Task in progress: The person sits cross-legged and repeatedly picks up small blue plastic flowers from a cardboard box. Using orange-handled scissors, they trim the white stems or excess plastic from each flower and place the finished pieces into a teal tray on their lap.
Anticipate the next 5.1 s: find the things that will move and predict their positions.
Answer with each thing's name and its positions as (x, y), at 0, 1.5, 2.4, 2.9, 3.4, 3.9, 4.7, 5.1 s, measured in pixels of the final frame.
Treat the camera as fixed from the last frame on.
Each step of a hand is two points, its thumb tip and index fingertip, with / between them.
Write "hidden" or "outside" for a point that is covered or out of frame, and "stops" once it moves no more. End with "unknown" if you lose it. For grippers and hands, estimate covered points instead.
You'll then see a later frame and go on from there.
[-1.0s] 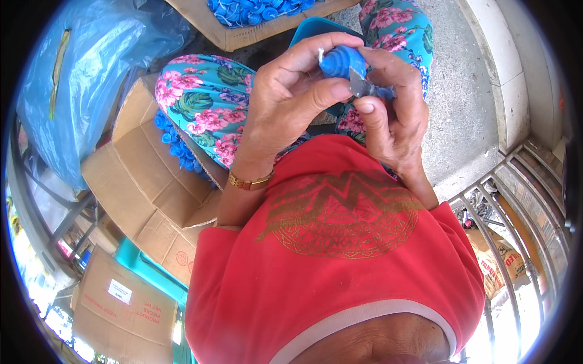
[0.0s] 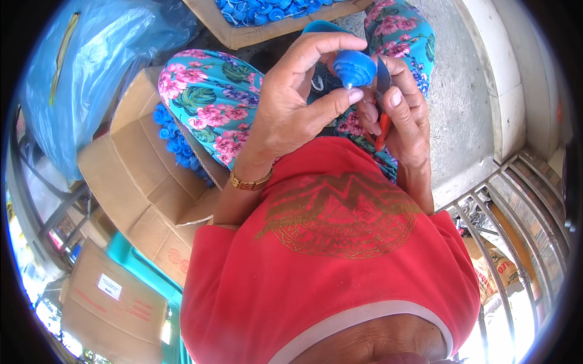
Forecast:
orange-handled snips: (383, 106) (388, 89) (383, 93) (375, 96) (377, 100) (385, 101) (363, 102) (355, 107)
blue plastic flower: (354, 68) (360, 71) (357, 92) (347, 72) (347, 88) (353, 105) hidden hidden
left hand: (358, 93)/(357, 40) (361, 86)/(367, 45) (352, 102)/(364, 56) (348, 90)/(358, 45) (348, 109)/(362, 65) (351, 134)/(377, 71) (167, 131)/(149, 113) (291, 10)/(278, 6)
right hand: (392, 86)/(367, 64) (377, 94)/(383, 54) (382, 100)/(379, 63) (366, 103)/(373, 65) (369, 108)/(369, 80) (390, 108)/(372, 77) (367, 71)/(342, 66) (362, 69)/(343, 65)

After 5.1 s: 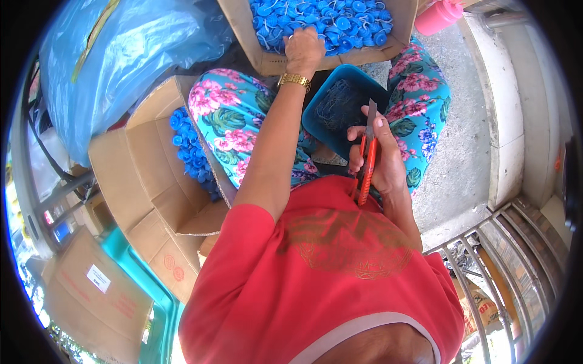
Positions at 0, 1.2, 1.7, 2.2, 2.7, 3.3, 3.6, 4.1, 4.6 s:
orange-handled snips: (369, 151) (378, 150) (388, 161) (385, 130) (411, 151) (404, 116) (386, 117) (379, 147) (382, 142)
blue plastic flower: hidden (337, 44) (356, 115) (368, 119) (365, 101) (334, 105) (153, 134) hidden hidden
left hand: (323, 42)/(311, 35) (332, 34)/(342, 35) (363, 101)/(392, 94) (377, 126)/(400, 88) (382, 104)/(381, 94) (364, 129)/(336, 99) (164, 123)/(155, 118) (324, 46)/(311, 41) (349, 57)/(344, 55)
right hand: (382, 118)/(365, 110) (390, 121)/(371, 112) (396, 135)/(372, 108) (379, 133)/(379, 105) (392, 130)/(395, 101) (399, 121)/(402, 98) (384, 122)/(384, 103) (381, 123)/(361, 112) (388, 118)/(365, 101)

